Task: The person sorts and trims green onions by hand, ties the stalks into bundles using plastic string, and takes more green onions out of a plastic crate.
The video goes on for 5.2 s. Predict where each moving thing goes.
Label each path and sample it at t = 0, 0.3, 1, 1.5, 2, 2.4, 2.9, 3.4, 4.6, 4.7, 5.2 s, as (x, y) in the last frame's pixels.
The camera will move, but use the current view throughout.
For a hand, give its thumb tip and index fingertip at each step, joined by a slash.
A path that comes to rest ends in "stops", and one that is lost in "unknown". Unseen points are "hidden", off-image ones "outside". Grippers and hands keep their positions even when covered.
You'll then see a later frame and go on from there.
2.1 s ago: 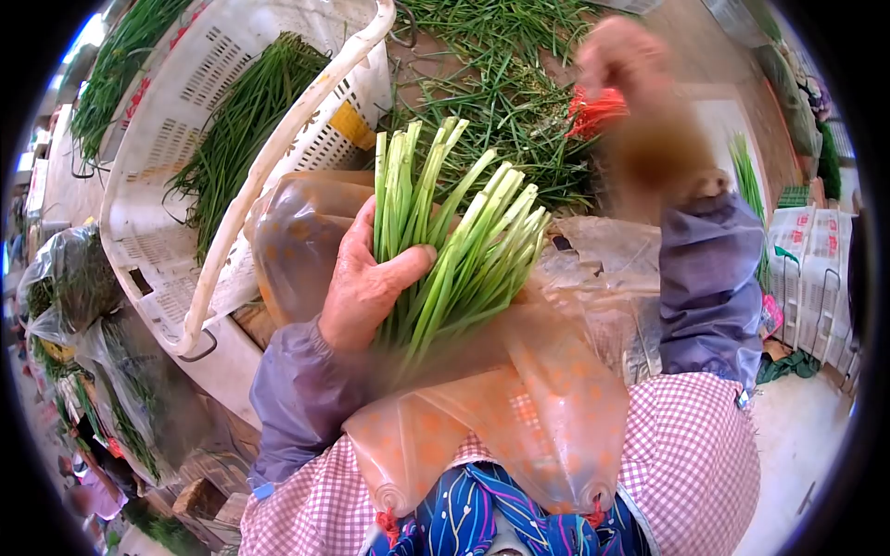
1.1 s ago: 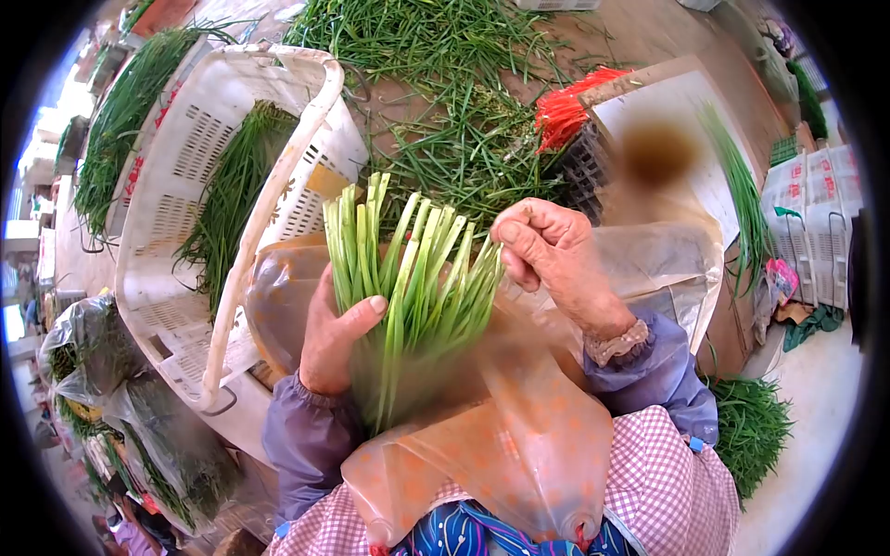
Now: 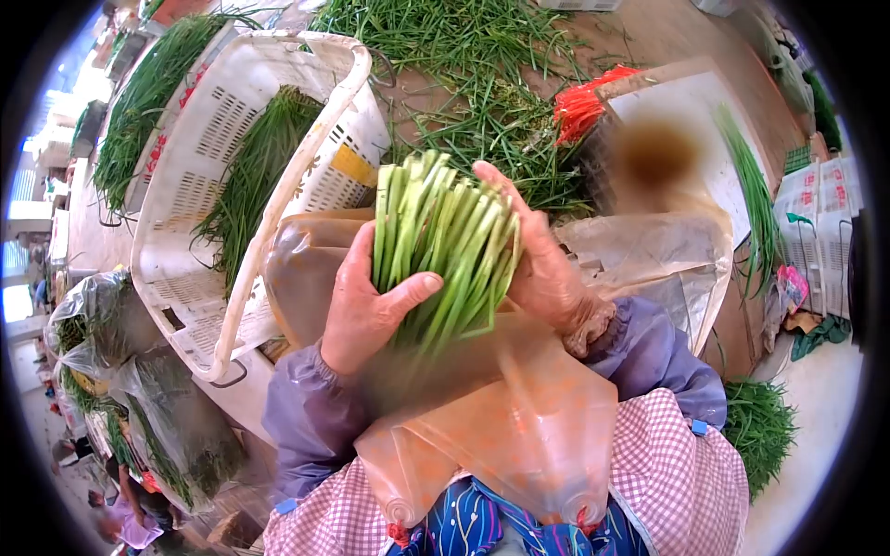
bunch of trimmed green onions: (438, 257) (434, 268) (499, 283) (490, 288) (508, 240) (536, 189) (501, 130) (520, 129) (603, 184) (599, 184) (686, 127)
small handful of green onions: (754, 197) (754, 197) (754, 197) (754, 197) (754, 197) (754, 197) (754, 197) (754, 197) (744, 153) (740, 146) (782, 175)
red plastic string: hidden hidden hidden hidden hidden hidden hidden (592, 24) (644, 157) stops
left hand: (436, 272)/(405, 224) (446, 301)/(423, 230) (497, 306)/(511, 241) (475, 321)/(481, 255) (472, 283)/(489, 229) (538, 266)/(547, 239) (521, 199)/(520, 187) (532, 189)/(528, 185) (578, 218)/(564, 198) (573, 218)/(560, 195) (656, 92)/(614, 57)
right hand: (527, 199)/(474, 174) (455, 192)/(458, 166) (615, 113)/(533, 76) (474, 271)/(489, 190) (441, 157)/(442, 120) outside/(521, 15) (619, 76)/(620, 72) (632, 8)/(634, 6) (737, 151)/(746, 139) (732, 143)/(740, 130) (676, 179)/(666, 82)

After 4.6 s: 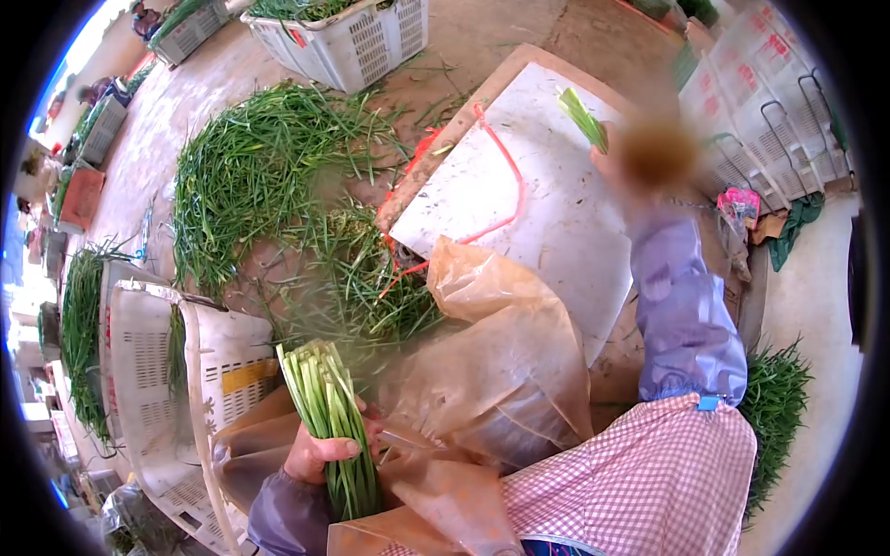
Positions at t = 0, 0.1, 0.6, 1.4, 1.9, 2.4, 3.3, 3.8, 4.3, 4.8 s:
bunch of trimmed green onions: (337, 434) (332, 434) (269, 413) (544, 196) (551, 202) (545, 182) (564, 180) (574, 178) stops
small handful of green onions: (605, 139) (593, 141) (628, 227) (628, 227) hidden hidden hidden hidden hidden hidden
white plastic crate: (181, 389) (181, 389) (181, 389) (181, 389) (181, 389) (165, 436) (201, 398) (203, 374) (203, 378) (192, 414)
bunch of leafy green onions: hidden hidden hidden hidden hidden hidden hidden hidden (202, 339) (160, 377)
left hand: (352, 446)/(358, 402) (348, 448)/(354, 402) (265, 411)/(252, 339) (537, 255)/(524, 259) (483, 256)/(484, 258) (162, 455)/(157, 439) (178, 356)/(163, 348) (195, 317)/(175, 315) (185, 332)/(169, 323) (151, 370)/(136, 359)
right hand: (592, 150)/(597, 125) (576, 151)/(581, 126) (346, 464)/(325, 301) (590, 265)/(570, 209) (546, 258)/(538, 183) (421, 241)/(393, 201) (188, 368)/(185, 357) (189, 370)/(182, 357) (188, 368)/(183, 355) (145, 373)/(138, 333)

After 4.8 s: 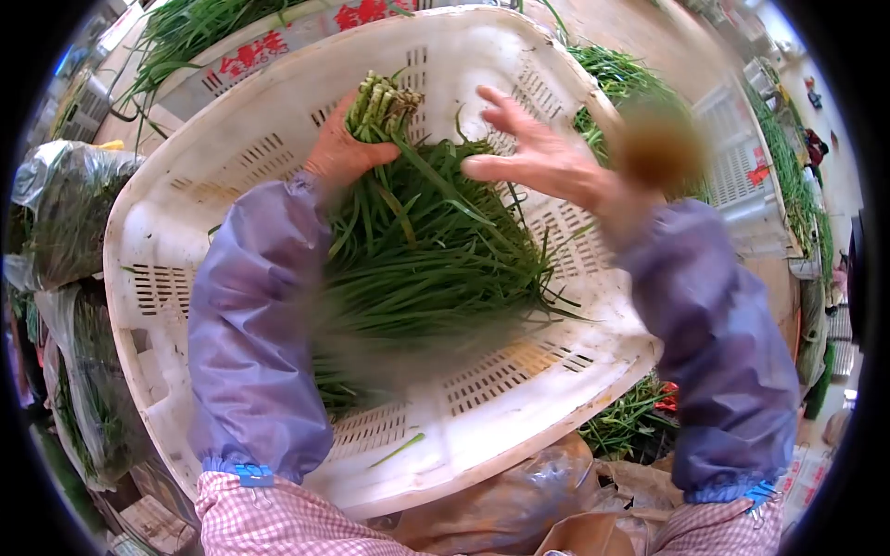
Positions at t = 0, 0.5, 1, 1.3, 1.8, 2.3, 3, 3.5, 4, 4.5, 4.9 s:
bunch of leafy green onions: (396, 174) (375, 206) (443, 188) (680, 217) hidden outside outside (523, 541) (571, 523) (653, 549) outside
left hand: (403, 148)/(389, 96) (394, 220)/(363, 159) (299, 297)/(289, 276) (300, 291)/(293, 271) unknown
right hand: (463, 178)/(483, 102) (335, 175)/(341, 150) (569, 67)/(568, 52) unknown

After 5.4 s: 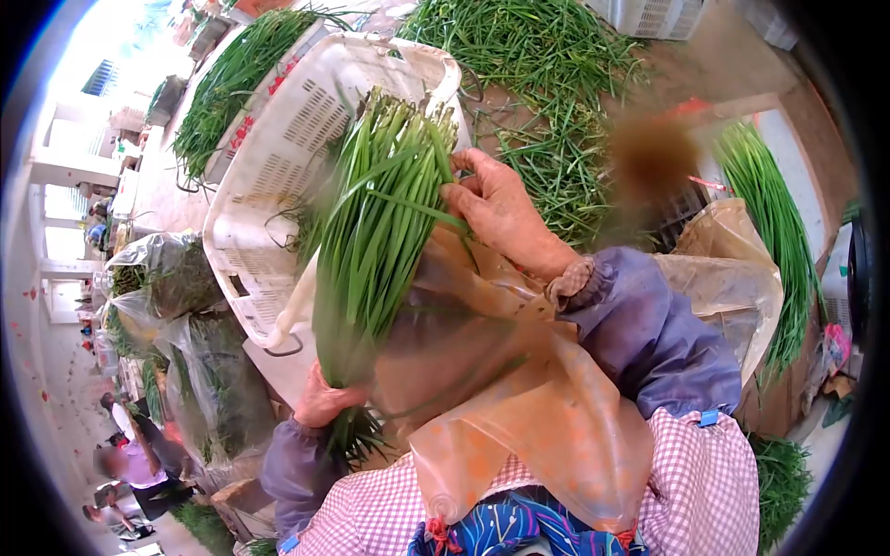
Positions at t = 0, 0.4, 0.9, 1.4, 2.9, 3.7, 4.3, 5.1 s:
bunch of leafy green onions: (373, 250) (372, 248) (382, 237) (395, 237) (429, 236) (455, 249) (449, 258) (444, 244)
left hand: (368, 389)/(365, 362) (365, 390)/(375, 358) (377, 387)/(376, 362) (385, 380)/(387, 349) (395, 368)/(389, 327) (393, 365)/(381, 326) (372, 359)/(344, 321) (385, 346)/(348, 315)
right hand: (446, 196)/(448, 172) (570, 141)/(566, 122) (535, 180)/(529, 171) (453, 161)/(455, 143) (561, 96)/(560, 72) (574, 84)/(568, 88) (461, 110)/(468, 126) (524, 160)/(525, 151)

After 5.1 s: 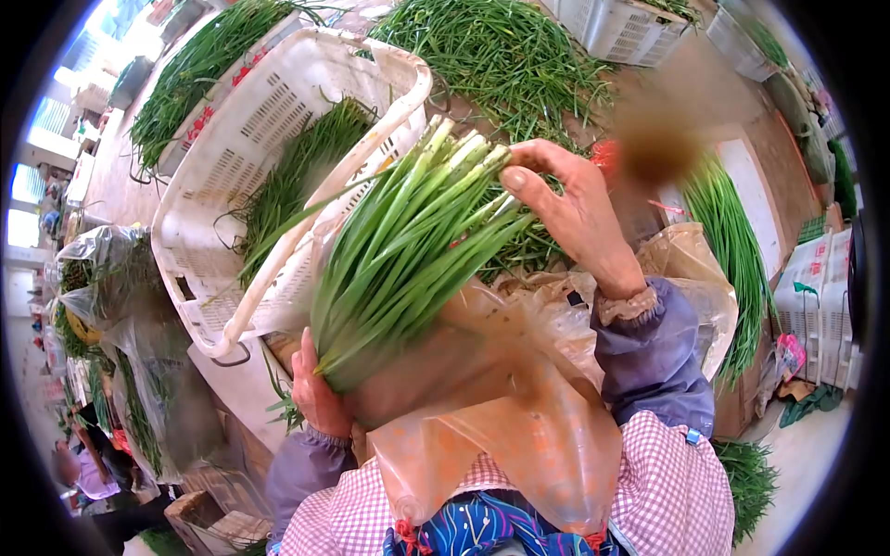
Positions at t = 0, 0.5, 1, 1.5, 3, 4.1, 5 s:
bunch of leafy green onions: (410, 257) (401, 265) (399, 276) (400, 280) (433, 269) (419, 271) (420, 303)
left hand: (341, 360)/(304, 328) (346, 366)/(303, 331) (353, 369)/(308, 329) (351, 369)/(309, 330) (361, 374)/(317, 330) (359, 375)/(328, 334) (348, 373)/(338, 335)
right hand: (503, 177)/(502, 168) (483, 174)/(481, 184) (520, 219)/(518, 214) (512, 236)/(509, 218) (672, 122)/(658, 127) (482, 210)/(471, 190) (473, 232)/(452, 205)

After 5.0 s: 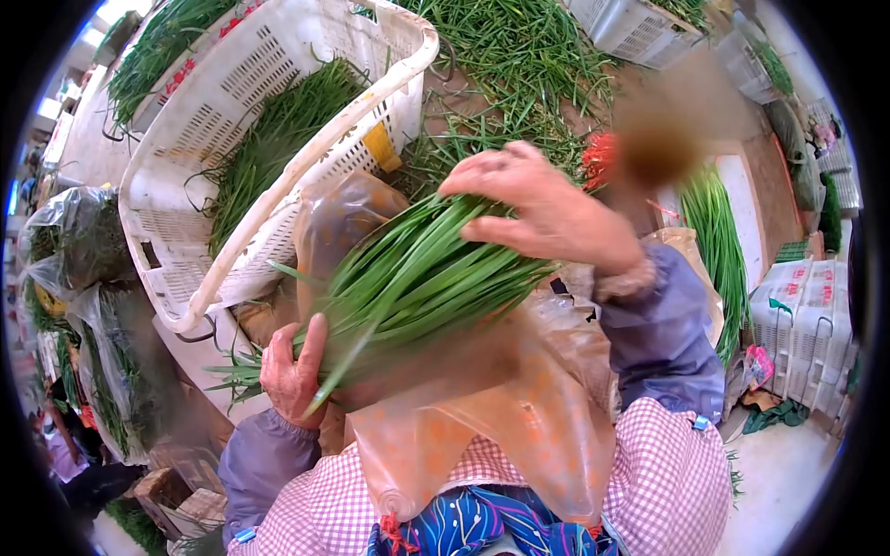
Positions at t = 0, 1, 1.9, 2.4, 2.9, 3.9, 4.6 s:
bunch of leafy green onions: (410, 285) (425, 281) (415, 290) (422, 285) (434, 278) (420, 265) (442, 286)
right hand: (478, 212)/(459, 180) (549, 162)/(546, 154) (447, 223)/(461, 214) (535, 169)/(539, 172) (484, 184)/(475, 177) (530, 242)/(508, 249) (520, 171)/(439, 179)

